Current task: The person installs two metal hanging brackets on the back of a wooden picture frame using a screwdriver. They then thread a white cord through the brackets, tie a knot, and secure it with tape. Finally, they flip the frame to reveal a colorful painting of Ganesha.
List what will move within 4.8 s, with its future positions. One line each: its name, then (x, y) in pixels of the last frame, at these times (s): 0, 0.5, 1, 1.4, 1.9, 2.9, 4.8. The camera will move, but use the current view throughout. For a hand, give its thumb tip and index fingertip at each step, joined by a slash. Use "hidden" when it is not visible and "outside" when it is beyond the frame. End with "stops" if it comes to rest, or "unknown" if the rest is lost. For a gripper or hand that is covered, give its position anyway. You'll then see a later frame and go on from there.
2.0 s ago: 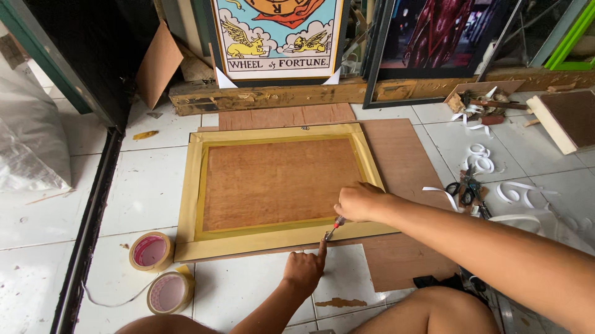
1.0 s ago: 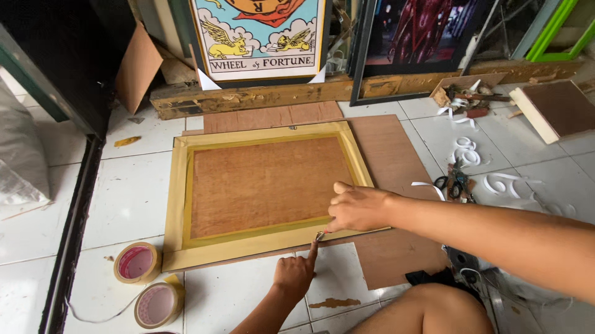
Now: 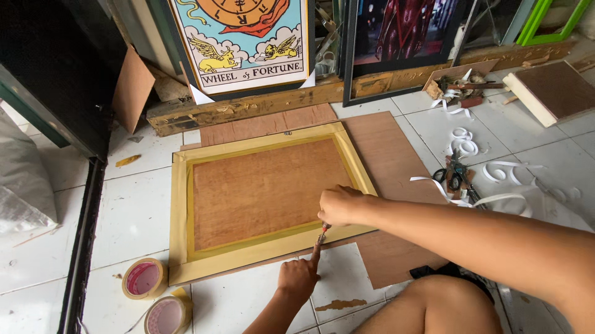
red and clear screwdriver: (325, 228) (327, 228) (324, 232) (328, 229) (326, 234) (423, 220) (423, 220)
white cord: hidden hidden hidden hidden hidden (370, 244) (434, 317)
left hand: (320, 277)/(318, 242) (320, 277)/(318, 242) (320, 277)/(318, 242) (321, 278)/(318, 241) (319, 277)/(321, 241) (352, 244)/(360, 235) (318, 307)/(315, 330)
right hand: (323, 214)/(332, 224) (320, 215)/(339, 222) (318, 223)/(324, 221) (335, 222)/(336, 221) (327, 215)/(328, 225) (386, 242)/(379, 233) (446, 311)/(476, 326)

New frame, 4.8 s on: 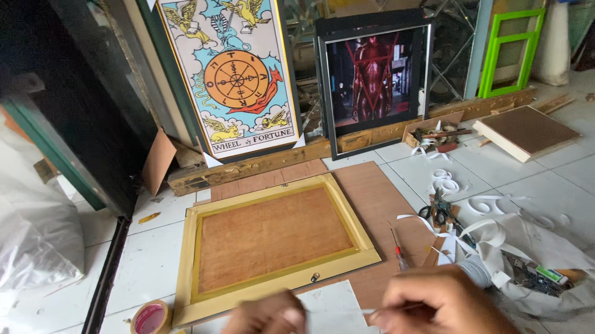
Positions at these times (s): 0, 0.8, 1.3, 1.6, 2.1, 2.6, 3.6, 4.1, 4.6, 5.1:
white cord: (364, 312) (311, 241) (326, 232) (317, 217) (258, 285) (249, 284) (218, 293) (210, 298) (207, 302) (217, 298)
metal cutter blade: outside outside outside outside outside outside outside outside outside (290, 270)
left hand: (266, 301)/(268, 328) (314, 221)/(318, 208) (367, 281)/(348, 292) (261, 180)/(246, 207) (127, 248)/(125, 264) (144, 267)/(119, 262) (267, 285)/(268, 296) (263, 276)/(268, 288) (266, 277)/(272, 288) (285, 282)/(287, 290)
right hand: (381, 311)/(407, 323) (335, 276)/(337, 278) (358, 309)/(341, 242) (397, 254)/(389, 265) (385, 301)/(380, 316) (358, 289)/(361, 298) (327, 308)/(326, 294) outside outside (293, 283)/(294, 291)

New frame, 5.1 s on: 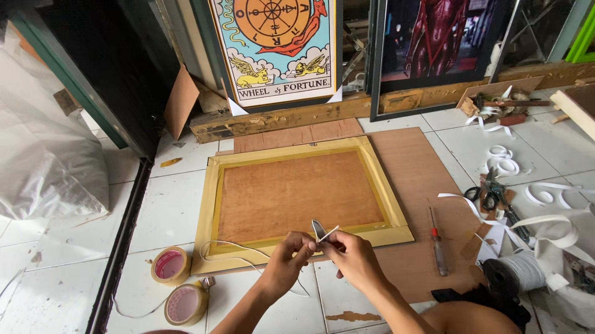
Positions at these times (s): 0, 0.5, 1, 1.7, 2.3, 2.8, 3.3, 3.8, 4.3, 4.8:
white cord: (242, 249) (249, 247) (251, 252) (251, 247) (256, 252) (280, 257) (342, 247) (334, 267) (334, 266) (355, 247)
metal cutter blade: (319, 231) (319, 231) (331, 227) (365, 326) stops
left hand: (313, 242)/(314, 250) (318, 242)/(322, 250) (326, 243)/(314, 256) (318, 245)/(327, 255) (328, 253)/(330, 270) (331, 234)/(333, 234) (340, 249)/(342, 246) (336, 243)/(339, 243) (336, 247)/(336, 241) (328, 242)/(324, 244)
right hand: (322, 245)/(322, 253) (328, 242)/(335, 252) (339, 234)/(344, 248) (328, 246)/(313, 245) (348, 231)/(336, 233) (372, 223)/(371, 212) (358, 227)/(356, 226) (355, 238)/(352, 235) (349, 240)/(347, 239) (362, 252)/(365, 244)

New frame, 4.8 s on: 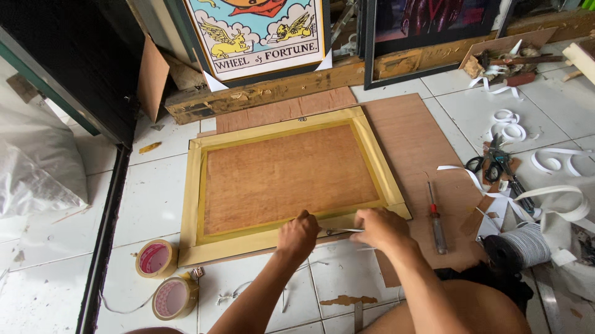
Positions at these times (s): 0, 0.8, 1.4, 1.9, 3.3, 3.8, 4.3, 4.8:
white cord: (346, 231) (358, 233) (302, 217) (415, 188) (284, 247) (305, 240) (324, 232) (329, 230)
left hand: (317, 226)/(313, 229) (260, 215)/(259, 216) (289, 219)/(290, 207) (330, 235)/(330, 245) (236, 204)/(228, 216) (275, 212)/(274, 214) (346, 184)/(345, 188) (344, 188)/(349, 192)
right hand: (352, 236)/(356, 228) (456, 211)/(442, 213) (312, 219)/(312, 220) outside (352, 253)/(342, 252) (370, 173)/(372, 170) (362, 193)/(366, 197) (360, 187)/(364, 195)

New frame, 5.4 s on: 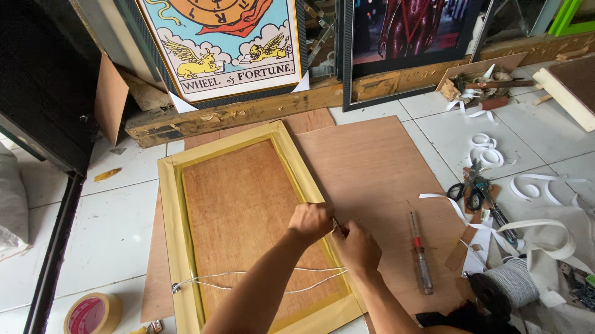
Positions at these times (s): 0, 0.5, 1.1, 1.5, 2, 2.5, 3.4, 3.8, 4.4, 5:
white cord: (302, 279) (300, 281) (295, 273) (226, 275) (243, 264) (241, 266) (250, 263) (252, 260) (282, 255) (243, 315)
left hand: (327, 216)/(325, 220) (324, 224)/(323, 224) (335, 208)/(334, 206) (336, 208)/(334, 215) (327, 223)/(325, 222) (323, 220)/(321, 226) (332, 222)/(335, 208) (331, 220)/(334, 212) (265, 259)/(270, 257) outside/(284, 319)
right hand: (337, 228)/(342, 235) (335, 229)/(336, 228) (334, 215)/(334, 212) (346, 214)/(346, 208) (330, 230)/(341, 219) (331, 220)/(344, 206) (341, 220)/(345, 215) (344, 218)/(349, 208) (335, 219)/(333, 215) (337, 228)/(330, 226)

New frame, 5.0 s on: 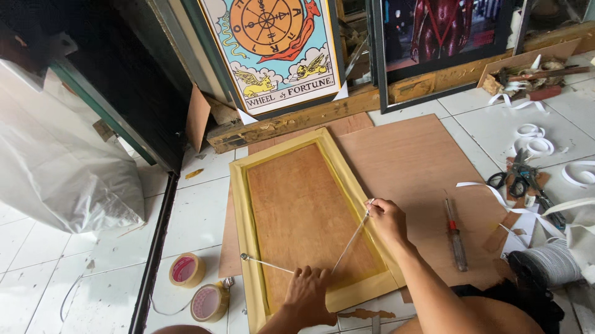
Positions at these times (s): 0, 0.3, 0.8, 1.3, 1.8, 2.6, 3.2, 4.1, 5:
white cord: (293, 272) (292, 273) (293, 240) (299, 237) (300, 250) (302, 250) (309, 253) (315, 266) (315, 266)
brown tape roll with pale core: (210, 302) (210, 302) (210, 302) (210, 302) (210, 302) (210, 302) (210, 302) (210, 302) (295, 258)
left hand: (334, 318)/(326, 280) (333, 316)/(327, 288) (351, 224)/(350, 222) (358, 212)/(357, 211) (365, 219)/(362, 217) (363, 223)/(364, 224) (391, 287)/(361, 253) (208, 288)/(198, 292) (273, 285)/(285, 280)
right hand: (370, 206)/(365, 205) (374, 207)/(369, 208) (369, 207)/(365, 208) (360, 218)/(357, 217) (370, 213)/(363, 208) (376, 211)/(376, 208) (368, 211)/(367, 219) (419, 199)/(415, 218) (304, 268)/(302, 241)

